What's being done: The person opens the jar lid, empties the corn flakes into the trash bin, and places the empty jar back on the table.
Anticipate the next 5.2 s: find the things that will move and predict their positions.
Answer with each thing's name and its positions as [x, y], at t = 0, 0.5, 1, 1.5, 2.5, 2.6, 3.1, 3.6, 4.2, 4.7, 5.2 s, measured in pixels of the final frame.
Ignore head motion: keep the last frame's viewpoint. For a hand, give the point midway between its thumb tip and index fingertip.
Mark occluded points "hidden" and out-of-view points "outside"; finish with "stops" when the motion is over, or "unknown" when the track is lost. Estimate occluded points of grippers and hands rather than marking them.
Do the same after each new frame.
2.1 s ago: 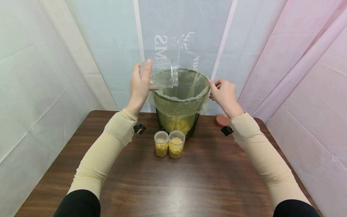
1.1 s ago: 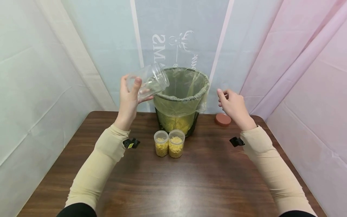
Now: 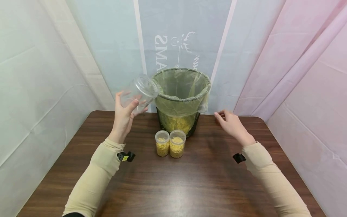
empty clear plastic jar: [139, 94] [138, 100] [138, 105] [133, 109] [132, 118] [131, 118] [130, 120] [130, 119] [131, 116] [130, 114] [129, 113]
left hand: [135, 95] [132, 100] [137, 106] [133, 109] [134, 118] [133, 118] [133, 120] [132, 119] [132, 116] [131, 114] [129, 114]
right hand: [220, 114] [221, 120] [219, 127] [217, 133] [219, 143] [220, 144] [225, 146] [227, 148] [232, 147] [235, 147] [238, 147]

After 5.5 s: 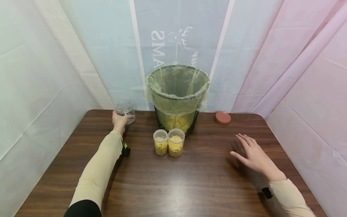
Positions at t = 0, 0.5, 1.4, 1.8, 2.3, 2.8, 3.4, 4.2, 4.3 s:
left hand: [126, 112] [125, 112] [123, 116] [120, 120] [121, 124] [128, 128] [140, 131] [150, 135] [150, 135]

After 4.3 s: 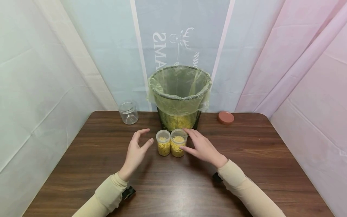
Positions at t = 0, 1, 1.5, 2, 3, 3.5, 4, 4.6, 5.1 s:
larger clear-lidded jar of corn flakes: [178, 143] [179, 143] [181, 143] [187, 144] [194, 141] [195, 139] [192, 139] [190, 142] [189, 143]
left hand: [153, 135] [153, 135] [156, 134] [162, 132] [176, 134] [185, 140] [190, 145] [191, 149] [191, 149]
right hand: [184, 139] [181, 138] [184, 138] [192, 138] [203, 134] [206, 132] [205, 133] [201, 136] [201, 137]

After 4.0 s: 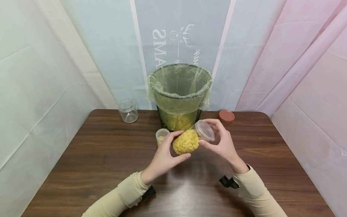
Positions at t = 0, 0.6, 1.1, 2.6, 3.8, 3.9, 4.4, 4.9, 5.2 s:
larger clear-lidded jar of corn flakes: [192, 138] [190, 142] [189, 142] [188, 142] [187, 142] [187, 142] [188, 141] [187, 144] [187, 145]
left hand: [190, 145] [191, 148] [190, 149] [184, 145] [186, 146] [186, 146] [187, 147] [189, 150] [189, 151]
right hand: [205, 132] [202, 136] [202, 136] [198, 128] [203, 133] stops

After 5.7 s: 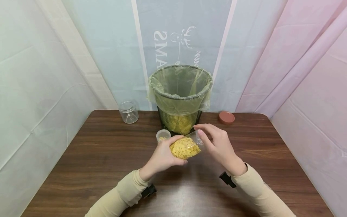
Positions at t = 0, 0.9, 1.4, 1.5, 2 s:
right hand: [199, 130] [198, 132] [198, 136] [199, 137] [200, 138]

